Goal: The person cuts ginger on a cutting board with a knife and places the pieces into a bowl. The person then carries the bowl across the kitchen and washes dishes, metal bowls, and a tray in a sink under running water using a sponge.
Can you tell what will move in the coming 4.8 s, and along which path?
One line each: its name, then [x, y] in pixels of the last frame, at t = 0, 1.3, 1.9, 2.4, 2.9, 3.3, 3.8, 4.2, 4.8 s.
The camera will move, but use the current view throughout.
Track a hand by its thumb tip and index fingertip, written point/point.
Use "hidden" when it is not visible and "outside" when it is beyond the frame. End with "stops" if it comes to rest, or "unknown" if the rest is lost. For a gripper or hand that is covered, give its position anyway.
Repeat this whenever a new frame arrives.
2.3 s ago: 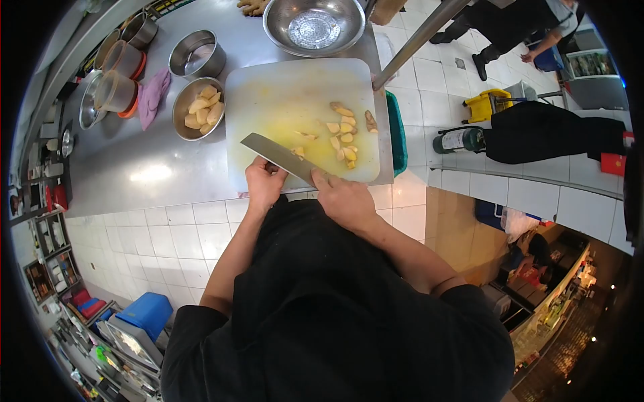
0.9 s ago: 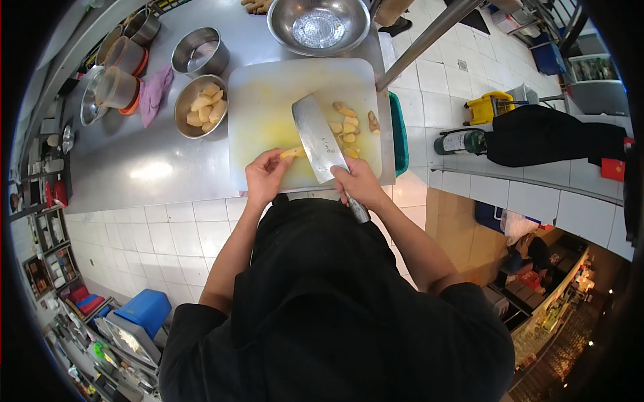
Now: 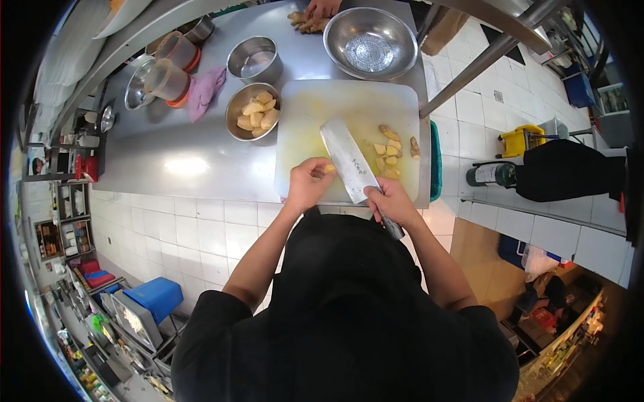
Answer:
steel cleaver: [352, 166] [460, 163] [429, 219] [444, 179] [420, 189] [454, 228] [371, 144] [234, 122] [178, 157]
purple cloth: [205, 91] [205, 91] [205, 91] [205, 91] [205, 91] [205, 91] [205, 91] [206, 101] [180, 126]
left hand: [332, 173]/[327, 163] [360, 163]/[355, 150] [351, 159]/[349, 147] [356, 158]/[352, 148] [353, 158]/[349, 147] [353, 156]/[349, 147] [215, 81]/[215, 80] [190, 92]/[202, 86] [157, 125]/[166, 107]
right hand: [368, 188]/[367, 194] [450, 181]/[449, 188] [426, 229]/[421, 240] [440, 210]/[441, 217] [416, 192]/[410, 201] [444, 249]/[442, 254] [392, 185]/[399, 192] [273, 163]/[271, 141] [221, 171]/[214, 152]

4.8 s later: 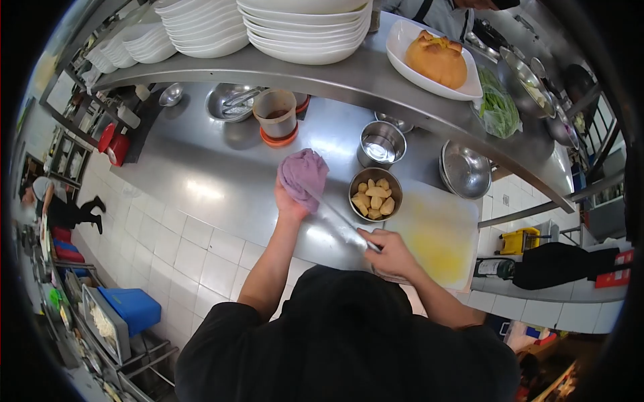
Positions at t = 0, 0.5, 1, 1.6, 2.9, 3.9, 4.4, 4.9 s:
steel cleaver: [339, 223] [361, 231] [453, 247] [456, 253] [428, 239] hidden hidden hidden
steel bowl of peeled ginger: [374, 195] [374, 195] [374, 195] [372, 200] [336, 233] [209, 400] outside outside
left hand: [282, 166]/[302, 153] [287, 175]/[306, 166] [386, 205]/[385, 191] [385, 217]/[393, 199] [331, 251]/[322, 230] outside outside outside
right hand: [368, 247]/[362, 228] [379, 255]/[380, 263] [457, 270]/[459, 265] [455, 272]/[453, 265] [359, 236]/[360, 222] outside/[207, 401] outside outside

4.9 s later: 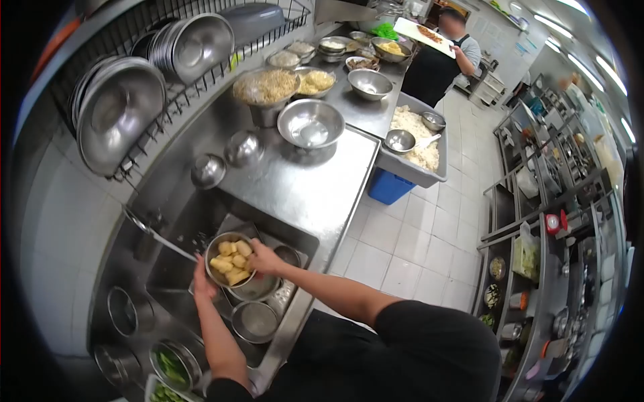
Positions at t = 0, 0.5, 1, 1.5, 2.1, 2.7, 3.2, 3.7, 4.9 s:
steel bowl of peeled ginger: [231, 260] [189, 254] [191, 252] [280, 182] [303, 163] stops
clear plastic lid: hidden hidden hidden hidden hidden [203, 300] [198, 311] hidden outside
left hand: [200, 255]/[213, 251] [172, 265]/[181, 261] [176, 261]/[181, 258] [244, 198]/[252, 201] [250, 279]/[245, 278] [215, 303]/[207, 299] [205, 320]/[198, 322] [252, 339]/[250, 337] [465, 390]/[466, 387]
right hand: [251, 255]/[251, 243] [186, 268]/[176, 241] [196, 271]/[184, 256] [274, 199]/[262, 182] [263, 240]/[259, 238] [132, 319]/[125, 313] [204, 309]/[175, 303] [230, 248]/[217, 247] outside

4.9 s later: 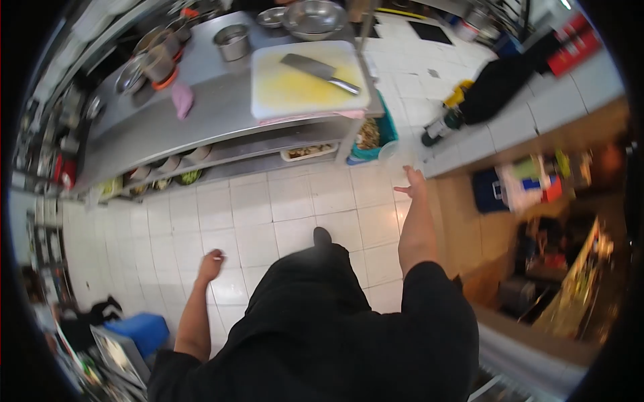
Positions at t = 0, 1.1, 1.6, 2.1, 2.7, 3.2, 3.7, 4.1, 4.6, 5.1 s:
left hand: [222, 257]/[221, 254] [327, 385]/[329, 382] outside outside outside outside outside outside outside outside
right hand: [407, 168]/[411, 162] outside outside outside outside outside outside outside outside outside

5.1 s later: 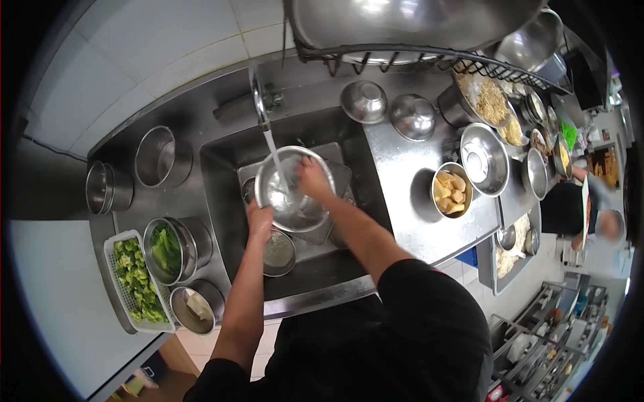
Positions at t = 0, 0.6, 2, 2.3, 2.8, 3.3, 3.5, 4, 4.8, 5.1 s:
large steel mixing bowl: [295, 189] [289, 169] [312, 164] [279, 182] [292, 155] [315, 272] [336, 275] [606, 123] [562, 53] [562, 53]
green scouring sponge: [300, 171] [351, 233] [373, 252] [371, 258] [376, 259] [426, 246] [435, 257] [476, 264] [483, 280] [482, 274]
perforated steel colander: [484, 160] [484, 160] [484, 160] [484, 160] [484, 160] [484, 160] [484, 160] [484, 160] [486, 163] [585, 210]
left hand: [269, 209]/[268, 192] [262, 179]/[276, 156] [278, 149]/[279, 130] [247, 187]/[246, 178] [267, 159]/[277, 129] [287, 301]/[307, 276] [308, 308]/[330, 277] [601, 130]/[612, 152] [474, 153]/[466, 145] [577, 215]/[579, 219]
right hand: [293, 187]/[289, 180] [355, 241]/[355, 233] [375, 256]/[378, 253] [373, 259]/[374, 256] [378, 257]/[376, 254] [431, 244]/[426, 237] [442, 253]/[436, 248] [481, 262]/[477, 258] [489, 277]/[484, 276] [488, 270]/[483, 268]

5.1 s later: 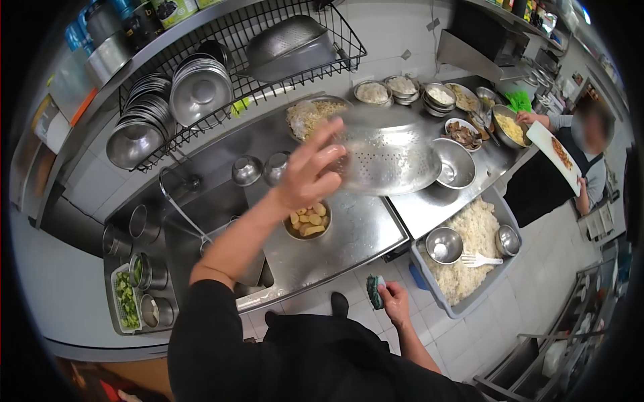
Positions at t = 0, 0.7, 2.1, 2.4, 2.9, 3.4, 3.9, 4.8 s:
green scouring sponge: [375, 291] [331, 279] hidden hidden hidden [246, 268] [219, 237] hidden
medium steel bowl: [216, 290] [216, 290] [210, 235] [219, 241] [214, 267] [208, 287] stops
small steel bowl: [235, 235] [235, 235] [235, 235] [235, 235] [235, 235] [235, 235] [223, 238] [215, 254]
left hand: [339, 168]/[329, 170] [259, 113]/[260, 106] [208, 251]/[208, 249] [211, 254]/[210, 251] [203, 265]/[207, 263] [231, 252]/[228, 253] [208, 241]/[209, 239] [213, 258]/[210, 264]
right hand: [380, 286]/[379, 286] [336, 273]/[335, 277] [223, 249]/[225, 247] [231, 260]/[230, 257] [233, 274]/[232, 274] [246, 270]/[246, 266] [222, 238]/[225, 235] [226, 256]/[220, 263]

